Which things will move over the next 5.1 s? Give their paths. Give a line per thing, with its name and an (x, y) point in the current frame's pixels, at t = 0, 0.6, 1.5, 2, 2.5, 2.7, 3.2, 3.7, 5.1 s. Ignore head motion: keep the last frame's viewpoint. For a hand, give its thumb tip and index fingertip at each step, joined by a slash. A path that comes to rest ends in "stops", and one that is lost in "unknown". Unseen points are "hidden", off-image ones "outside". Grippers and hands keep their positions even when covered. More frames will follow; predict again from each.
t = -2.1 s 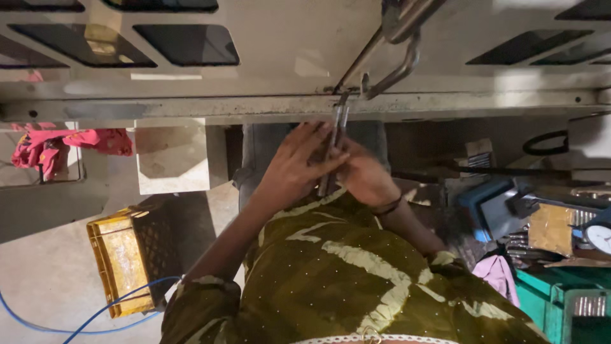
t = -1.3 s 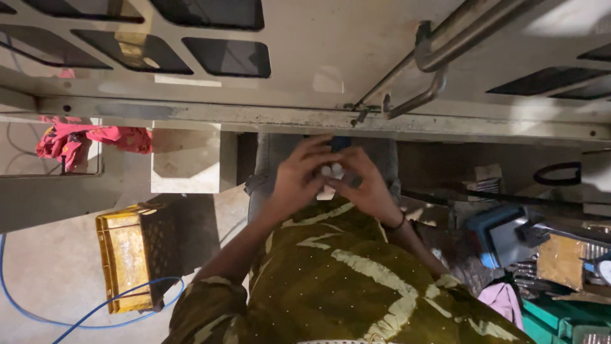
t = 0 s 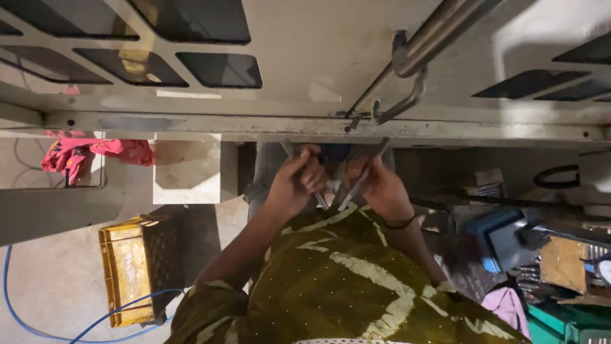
plain steel rod: (305, 174) (303, 173) (400, 126) (389, 133) (388, 129) (390, 131) (387, 125) (386, 123) (393, 118)
half-machined steel rod: (364, 175) (373, 164) (410, 124) (407, 121) (408, 120) (409, 119) (403, 119) (365, 146) hidden
left hand: (302, 151)/(315, 153) (290, 134)/(339, 126) (441, 124)/(474, 84) (434, 124)/(459, 96) (436, 118)/(454, 91) (435, 120)/(454, 97) (429, 116)/(446, 90) (416, 115)/(439, 96) (421, 112)/(438, 94)
right hand: (380, 155)/(361, 169) (393, 150)/(374, 157) (383, 132)/(377, 111) (383, 131)/(378, 114) (383, 129)/(379, 130) (384, 128)/(375, 126) (385, 129)/(374, 120) (381, 129)/(371, 120) (386, 126)/(374, 120)

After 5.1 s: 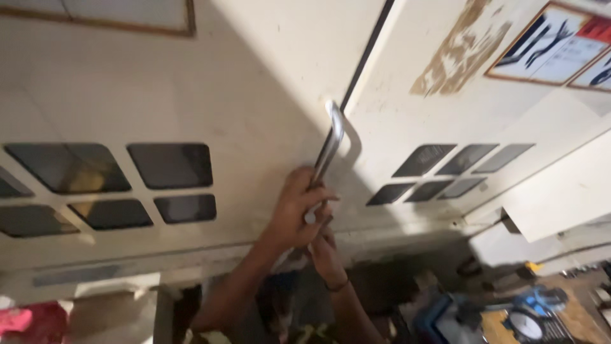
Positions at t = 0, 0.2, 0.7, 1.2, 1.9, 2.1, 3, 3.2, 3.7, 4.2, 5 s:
left sliding machine door with long handle: (172, 153) (172, 153) (172, 153) (172, 153) (172, 153) (172, 153) (172, 153) (172, 153) (163, 198) (137, 204) (66, 209)
right sliding machine door with short handle: (439, 134) (439, 134) (439, 134) (439, 134) (439, 134) (439, 134) (439, 134) (439, 134) (439, 134) (360, 189) (375, 174)
plain steel rod: (310, 219) (308, 219) (308, 220) (305, 220) (307, 219) (307, 220) (310, 218) (310, 215) (311, 206) (269, 207) (156, 229)
half-machined steel rod: hidden (302, 248) (300, 247) (295, 257) (291, 254) (289, 255) (289, 253) (287, 257) (290, 248) (300, 232) (297, 236)
left hand: (327, 211)/(333, 198) (326, 210)/(333, 200) (326, 211)/(332, 200) (324, 211)/(326, 197) (327, 209)/(327, 195) (327, 209)/(327, 195) (330, 209)/(327, 195) (329, 209)/(327, 196) (321, 208)/(315, 200) (289, 199)/(279, 199) (166, 210)/(170, 218)
right hand: (313, 228)/(304, 226) (314, 234)/(299, 242) (314, 227)/(306, 217) (314, 231)/(312, 210) (308, 225)/(304, 203) (311, 222)/(304, 202) (307, 222)/(296, 210) (309, 223)/(299, 208) (309, 222)/(299, 219) (301, 222)/(289, 232) (300, 227)/(286, 234)

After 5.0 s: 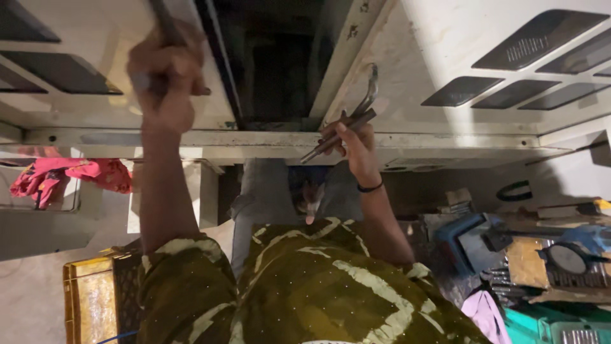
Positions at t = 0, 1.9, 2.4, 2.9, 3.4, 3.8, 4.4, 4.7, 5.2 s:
left sliding machine door with long handle: (86, 53) outside outside outside outside outside outside outside outside
right sliding machine door with short handle: (477, 57) (400, 91) stops
plain steel rod: (177, 88) outside outside outside outside outside outside outside outside
half-machined steel rod: (338, 137) hidden hidden hidden hidden outside hidden hidden hidden
left hand: (186, 63)/(195, 81) outside outside outside outside outside outside outside outside
right hand: (344, 126)/(326, 133) outside unknown

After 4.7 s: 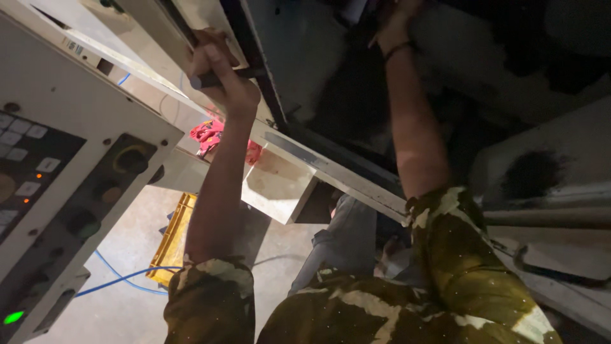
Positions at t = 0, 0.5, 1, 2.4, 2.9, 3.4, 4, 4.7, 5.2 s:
left sliding machine door with long handle: (167, 43) (173, 38) (177, 38) (159, 19) (164, 10) (190, 7) (344, 55) (381, 76) (329, 163)
right sliding machine door with short handle: (563, 253) (563, 253) (563, 253) (563, 253) (563, 253) (563, 253) outside outside outside
plain steel rod: (225, 77) (228, 76) (233, 77) (227, 71) (229, 62) (259, 63) (463, 186) (518, 248) outside
shiny machined steel shaft: (387, 27) (393, 26) hidden (388, 27) (397, 10) (538, 168) (564, 247) outside outside
left hand: (211, 50)/(227, 47) (215, 47)/(230, 47) (221, 45)/(233, 41) (211, 41)/(229, 50) (220, 35)/(219, 24) (251, 28)/(260, 15) (506, 183)/(490, 188) (563, 252)/(564, 231) outside/(601, 256)
right hand: outside outside outside (386, 10)/outside (387, 8)/outside (537, 144)/(556, 130) (569, 238)/(552, 222) outside/(604, 277) outside

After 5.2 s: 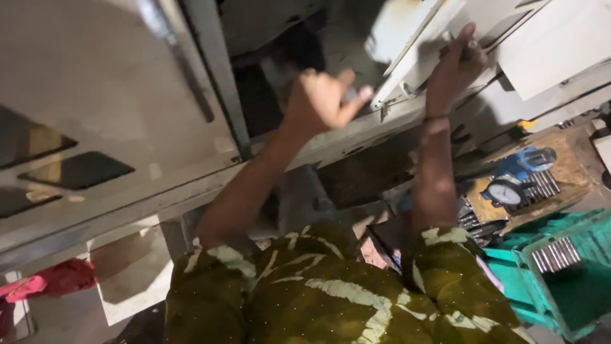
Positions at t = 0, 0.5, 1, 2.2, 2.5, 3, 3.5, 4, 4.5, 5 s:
right sliding machine door with short handle: (473, 33) (483, 29) (507, 13) (503, 38) (501, 32) (508, 39) (500, 23) (501, 2) (501, 23) (494, 32)
plain steel rod: (349, 96) (339, 39) outside hidden hidden hidden hidden hidden hidden hidden
shiny machined steel shaft: (468, 48) (519, 29) (540, 20) (536, 45) (535, 41) (545, 50) (538, 40) (536, 20) (532, 38) (528, 50)
half-machined steel rod: hidden hidden hidden (324, 7) (322, 13) (324, 11) (320, 18) outside outside outside
left hand: (364, 93)/(342, 92) (328, 24)/(348, 33) outside outside outside outside outside outside outside outside
right hand: (472, 30)/(450, 54) (521, 14)/(504, 31) (543, 4)/(534, 15) (541, 26)/(522, 38) (537, 25)/(538, 27) (548, 33)/(531, 43) (540, 23)/(525, 31) (537, 3)/(521, 12) (537, 21)/(520, 38) (531, 39)/(523, 40)

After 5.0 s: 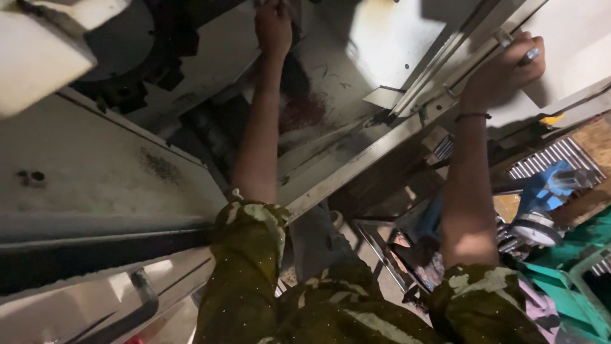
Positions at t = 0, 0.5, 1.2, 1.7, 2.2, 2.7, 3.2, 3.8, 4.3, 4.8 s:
left sliding machine door with long handle: (105, 301) (105, 301) (105, 301) (105, 301) outside (37, 262) (80, 244) stops
right sliding machine door with short handle: (487, 43) (487, 40) (480, 9) (393, 81) (327, 137) (318, 144) (225, 274) stops
shiny machined steel shaft: (529, 56) (527, 51) (492, 62) (363, 125) (273, 167) (264, 180) outside outside (147, 328) (302, 247)
half-machined steel rod: (283, 10) hidden hidden (183, 243) hidden hidden hidden outside outside (263, 224)
left hand: outside/(284, 8) outside/(277, 6) outside (159, 276)/(105, 278) (162, 201)/(158, 180) (218, 184)/(206, 161) outside outside outside (194, 251)/(201, 191)
right hand: (531, 44)/(522, 46) (531, 36)/(526, 38) (489, 40)/(472, 61) (355, 101)/(348, 117) (259, 149)/(261, 157) (245, 162)/(243, 155) outside outside outside (298, 228)/(289, 242)

